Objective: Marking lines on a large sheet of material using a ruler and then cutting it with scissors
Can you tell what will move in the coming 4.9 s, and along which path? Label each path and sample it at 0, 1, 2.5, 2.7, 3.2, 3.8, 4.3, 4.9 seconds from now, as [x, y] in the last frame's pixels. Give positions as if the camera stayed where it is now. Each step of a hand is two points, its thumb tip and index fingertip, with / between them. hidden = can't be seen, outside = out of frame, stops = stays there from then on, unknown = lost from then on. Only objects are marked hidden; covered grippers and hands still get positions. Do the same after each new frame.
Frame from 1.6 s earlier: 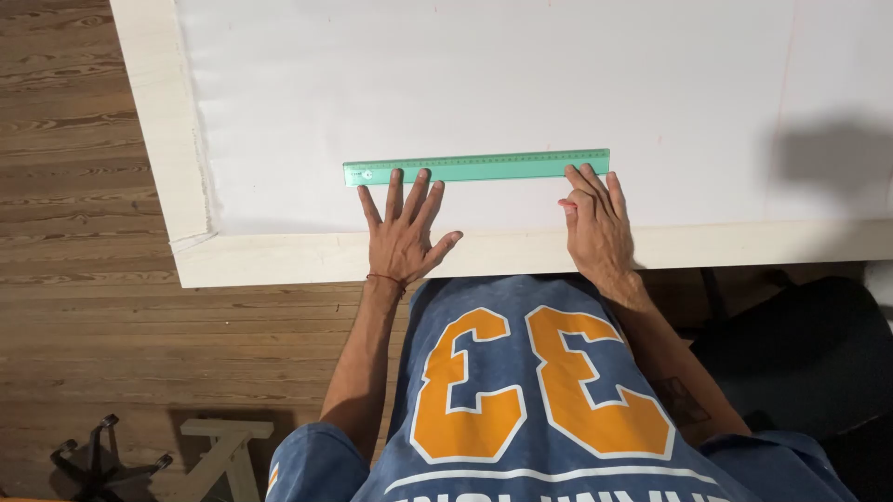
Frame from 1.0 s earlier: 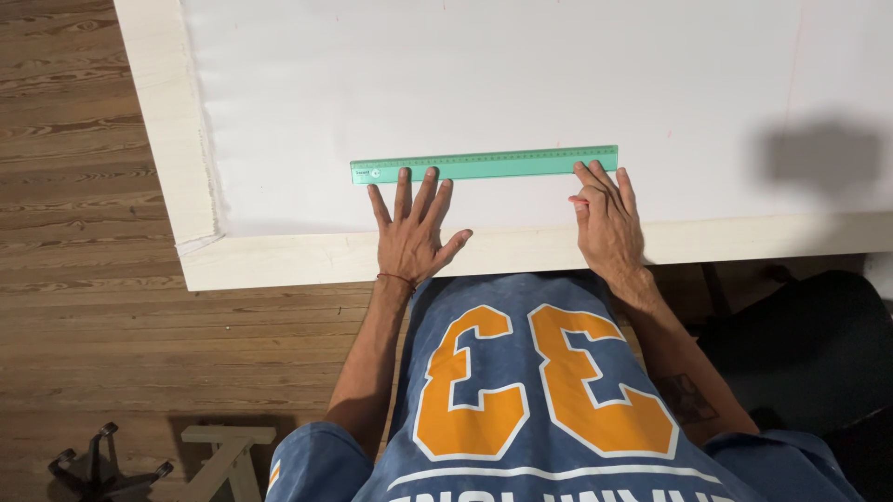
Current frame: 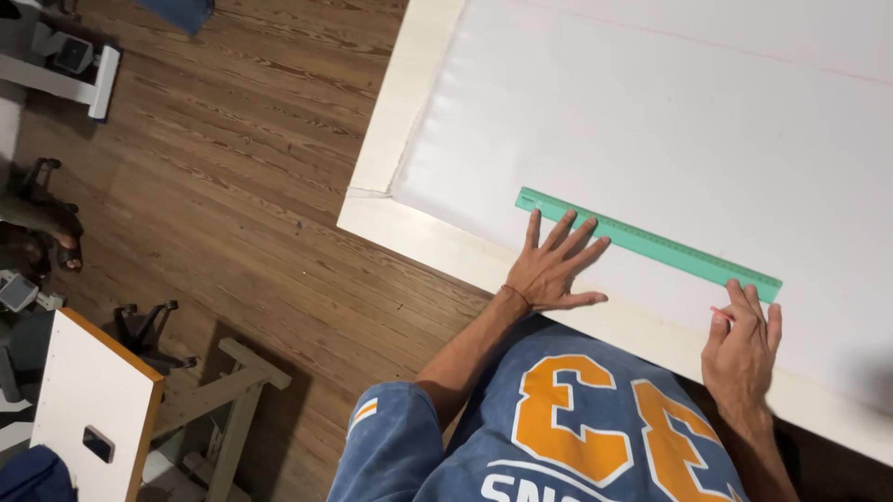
green plastic ruler: [647, 245] [643, 245] [636, 242] [635, 239] stops
red tailor's chalk: [721, 312] [730, 317] [702, 303] [651, 240] [627, 216] [634, 215] [636, 219] [542, 185]
right hand: [720, 315]/[732, 292] [723, 312]/[720, 314] [694, 302]/[706, 293] [646, 239]/[654, 231] [622, 218]/[627, 211] [623, 215]/[631, 209] [622, 217]/[632, 215] [541, 187]/[543, 178]

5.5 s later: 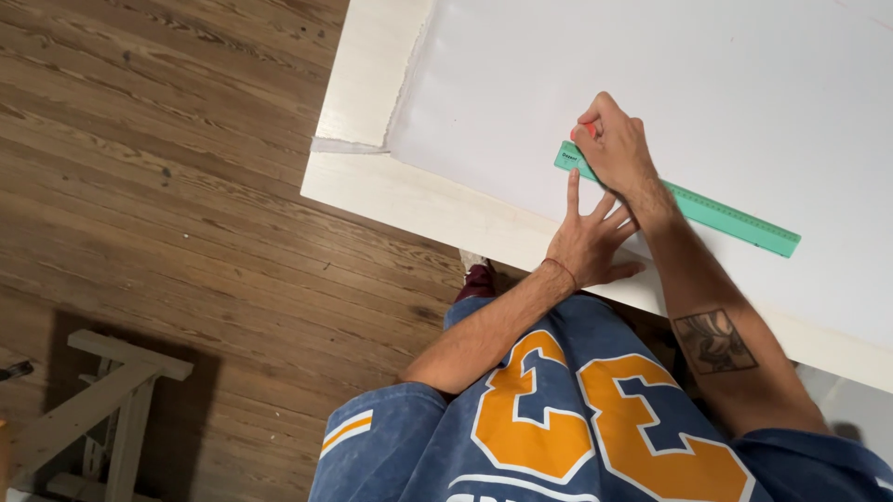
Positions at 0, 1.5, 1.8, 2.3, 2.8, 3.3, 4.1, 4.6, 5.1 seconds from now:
green plastic ruler: [677, 199] [668, 295] [651, 302] [844, 246] [846, 203] [883, 195] [878, 193] [876, 190] [869, 195]
red tailor's chalk: [586, 131] [846, 314] outside outside outside outside outside outside outside
left hand: [639, 265]/[645, 213] [619, 294]/[629, 290] [616, 306]/[633, 296] [863, 221]/[843, 221] [840, 193]/outside [858, 238]/outside [854, 241]/outside [855, 238]/outside [847, 242]/outside
right hand: [579, 135]/[581, 126] [851, 315]/[845, 316] outside/[891, 334] outside outside outside outside outside outside

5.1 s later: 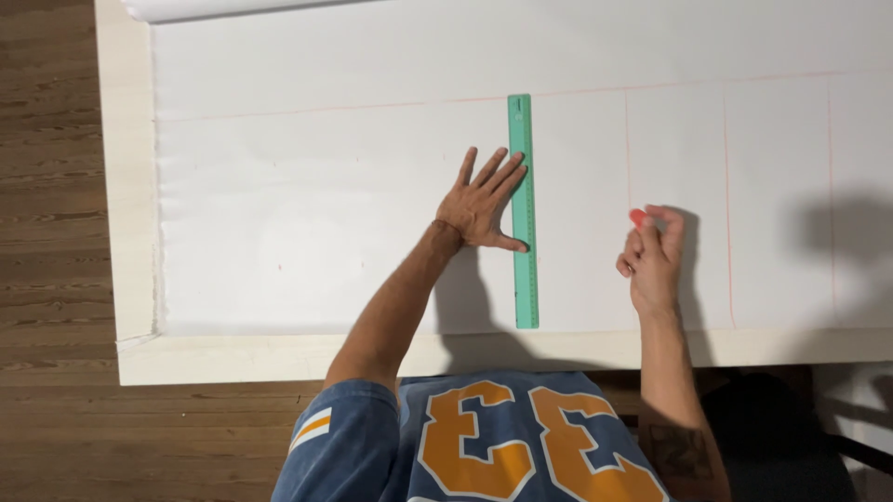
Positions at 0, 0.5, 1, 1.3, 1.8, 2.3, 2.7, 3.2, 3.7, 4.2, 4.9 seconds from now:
red tailor's chalk: [638, 216] [548, 108] [552, 101] [557, 105] [649, 209] [650, 257] [675, 259] [687, 256] [684, 255] [701, 216] [532, 95]
right hand: [652, 215]/[653, 208] [553, 99]/[551, 97] [562, 93]/[558, 90] [570, 100]/[564, 95] [665, 205]/[662, 201] [666, 259]/[661, 253] [689, 260]/[683, 255] [706, 258]/[701, 253] [700, 256]/[697, 252] [707, 217]/[706, 218] [534, 88]/[536, 92]

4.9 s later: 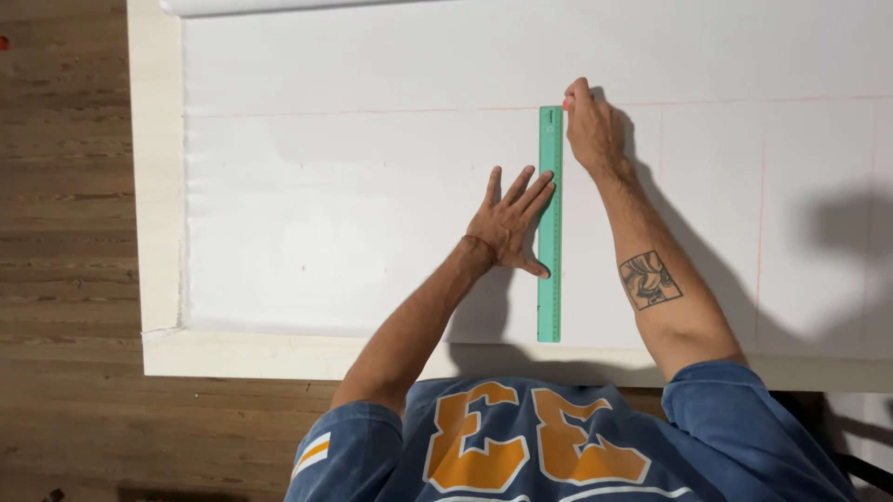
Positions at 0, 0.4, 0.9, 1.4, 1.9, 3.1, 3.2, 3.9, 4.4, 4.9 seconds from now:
green plastic ruler: [550, 223] [549, 222] [551, 217] [502, 233] [448, 231] [457, 222] stops
red tailor's chalk: [568, 103] [568, 123] [578, 328] [654, 322] [626, 324] [585, 309] [582, 309] [577, 310] [574, 306] [566, 306]
left hand: [546, 279]/[553, 185] [545, 279]/[553, 184] [548, 274]/[553, 180] [497, 291]/[506, 198] [445, 286]/[447, 193] [461, 277]/[461, 191] stops
right hand: [571, 96]/[573, 100] [574, 138]/[569, 137] [579, 332]/[573, 327] [662, 328]/[657, 318] [635, 330]/[636, 315] [593, 313]/[593, 307] [592, 314]/[593, 307] [584, 313]/[585, 307] [582, 310]/[582, 306] [575, 311]/[577, 301]

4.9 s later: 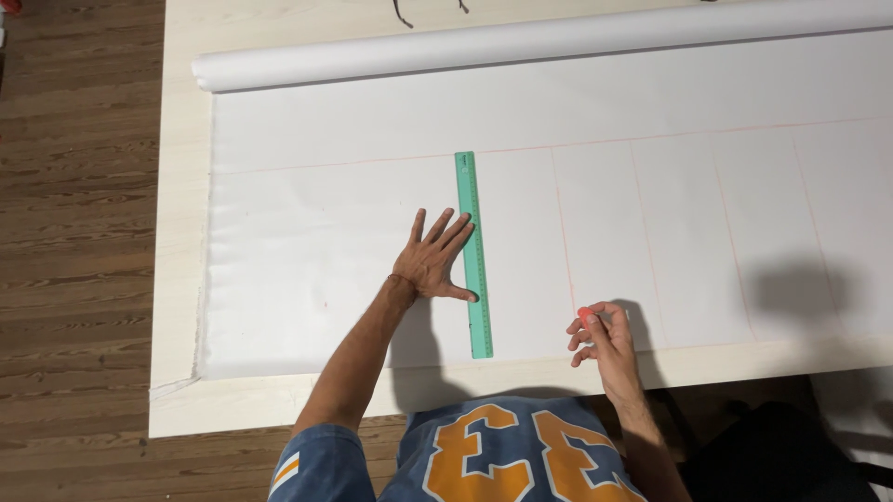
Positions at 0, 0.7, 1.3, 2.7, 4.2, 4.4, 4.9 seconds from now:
red tailor's chalk: [585, 314] [584, 313] [581, 310] [582, 269] [527, 202] [489, 168] [490, 156]
left hand: [481, 302]/[472, 226] [482, 302]/[473, 226] [482, 300]/[475, 225] [9, 440]/outside [481, 289]/[470, 207] stops
right hand: [594, 316]/[593, 309] [592, 315]/[593, 308] [588, 312]/[590, 304] [590, 268]/[592, 258] [529, 202]/[535, 200] [494, 167]/[493, 166] [499, 156]/[496, 152]

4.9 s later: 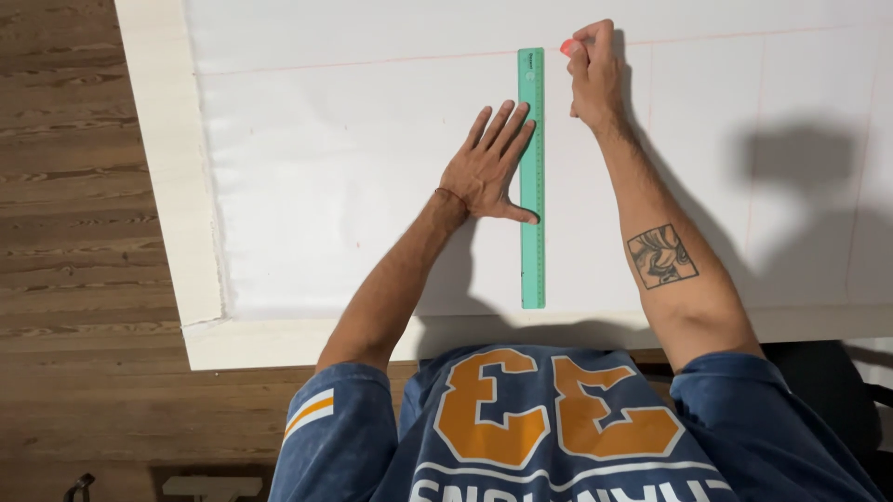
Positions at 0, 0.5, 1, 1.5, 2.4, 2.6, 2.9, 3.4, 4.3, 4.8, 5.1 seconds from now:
green plastic ruler: [532, 179] [531, 180] [528, 183] [530, 180] [514, 199] [480, 212] [419, 196] [428, 193] stops
red tailor's chalk: [569, 47] [560, 51] [543, 45] [551, 255] [590, 285] [596, 288] [595, 287] [552, 287] [534, 271] [515, 281] [519, 289]
left hand: [540, 225]/[532, 121] [539, 226]/[530, 121] [535, 227]/[527, 121] [537, 227]/[531, 119] [520, 255]/[518, 160] [485, 268]/[481, 172] [430, 249]/[418, 153] [438, 247]/[429, 150] [440, 244]/[432, 150] [438, 247]/[434, 154] [433, 246]/[431, 152]
right hand: [582, 48]/[578, 41] [574, 50]/[566, 45] [551, 43]/[550, 42] [550, 272]/[555, 271] [595, 287]/[592, 275] [603, 292]/[601, 280] [601, 292]/[600, 282] [559, 292]/[559, 281] [542, 277]/[540, 266] [523, 286]/[524, 276] [526, 295]/[529, 289]

